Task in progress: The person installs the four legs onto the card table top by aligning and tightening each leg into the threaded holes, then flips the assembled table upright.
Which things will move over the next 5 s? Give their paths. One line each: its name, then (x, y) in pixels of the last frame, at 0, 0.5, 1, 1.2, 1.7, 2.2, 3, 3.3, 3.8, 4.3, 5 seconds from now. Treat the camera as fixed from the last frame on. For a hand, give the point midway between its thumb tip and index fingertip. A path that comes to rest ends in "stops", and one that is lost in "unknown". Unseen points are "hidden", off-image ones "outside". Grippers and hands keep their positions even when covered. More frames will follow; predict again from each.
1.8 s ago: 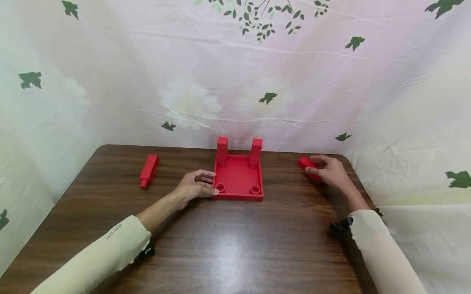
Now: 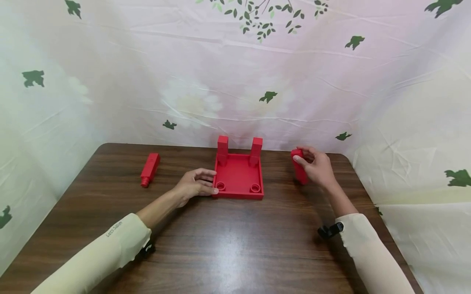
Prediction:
red square table leg: (300, 166) (285, 167) (273, 165) (271, 165) (260, 169) (257, 175) stops
right hand: (300, 152) (289, 154) (279, 154) (278, 153) (267, 158) (263, 167) (259, 167) (259, 169) (257, 173) (263, 170) (263, 169)

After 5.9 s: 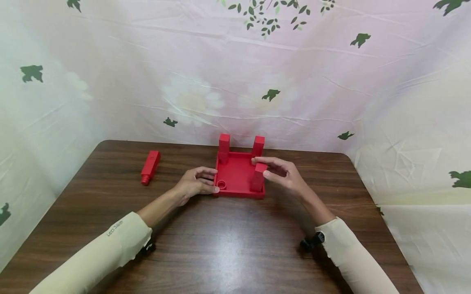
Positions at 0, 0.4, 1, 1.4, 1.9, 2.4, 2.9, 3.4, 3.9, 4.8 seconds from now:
left hand: (220, 182) (220, 182) (220, 182) (220, 181) (220, 182) (220, 182) (220, 182) (220, 181) (218, 181) (186, 158)
right hand: (263, 167) (265, 170) (265, 168) (264, 169) (264, 170) (263, 171) (262, 172) (262, 172) (254, 177) (236, 204)

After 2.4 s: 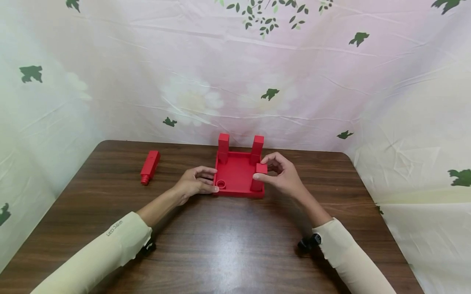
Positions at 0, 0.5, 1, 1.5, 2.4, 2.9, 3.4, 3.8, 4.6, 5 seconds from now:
red square table leg: (150, 167) (150, 167) (150, 167) (150, 167) (150, 167) (150, 167) (154, 167) (153, 167) (156, 165) (161, 157)
left hand: (220, 181) (220, 181) (220, 181) (218, 180) (186, 157) (162, 151) (149, 154) (149, 162) (151, 162) (155, 153)
right hand: (263, 170) (262, 172) (262, 171) (253, 177) (236, 203) (233, 212) stops

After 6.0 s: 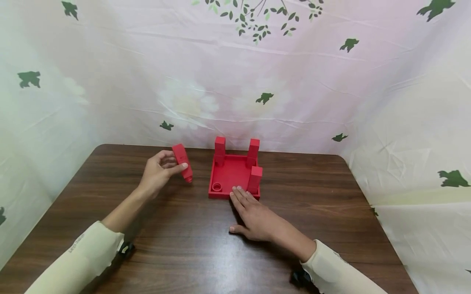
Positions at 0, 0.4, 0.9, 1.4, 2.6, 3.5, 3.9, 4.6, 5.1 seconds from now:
red square table leg: (183, 163) (196, 165) (208, 172) (213, 175) stops
left hand: (184, 161) (200, 165) (216, 173) (221, 176) (223, 175) stops

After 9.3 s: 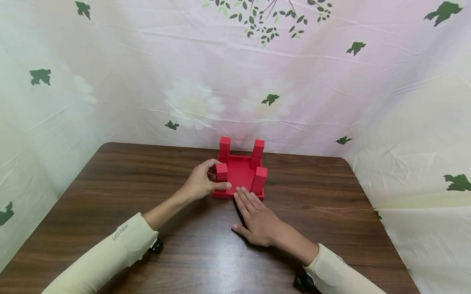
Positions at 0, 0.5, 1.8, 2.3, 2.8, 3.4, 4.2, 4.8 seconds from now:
red square table leg: (259, 180) (259, 180) (259, 180) (259, 180) (259, 180) (259, 180) (263, 171) (267, 154)
red square table leg: (222, 177) (221, 177) (221, 178) (221, 178) (221, 178) (221, 178) (223, 167) (226, 151)
left hand: (230, 178) (229, 178) (229, 179) (211, 176) (207, 178) (211, 183) (211, 182) (214, 172)
right hand: (236, 213) (236, 213) (238, 211) (264, 206) (275, 191) (274, 190) (277, 189) (286, 179)

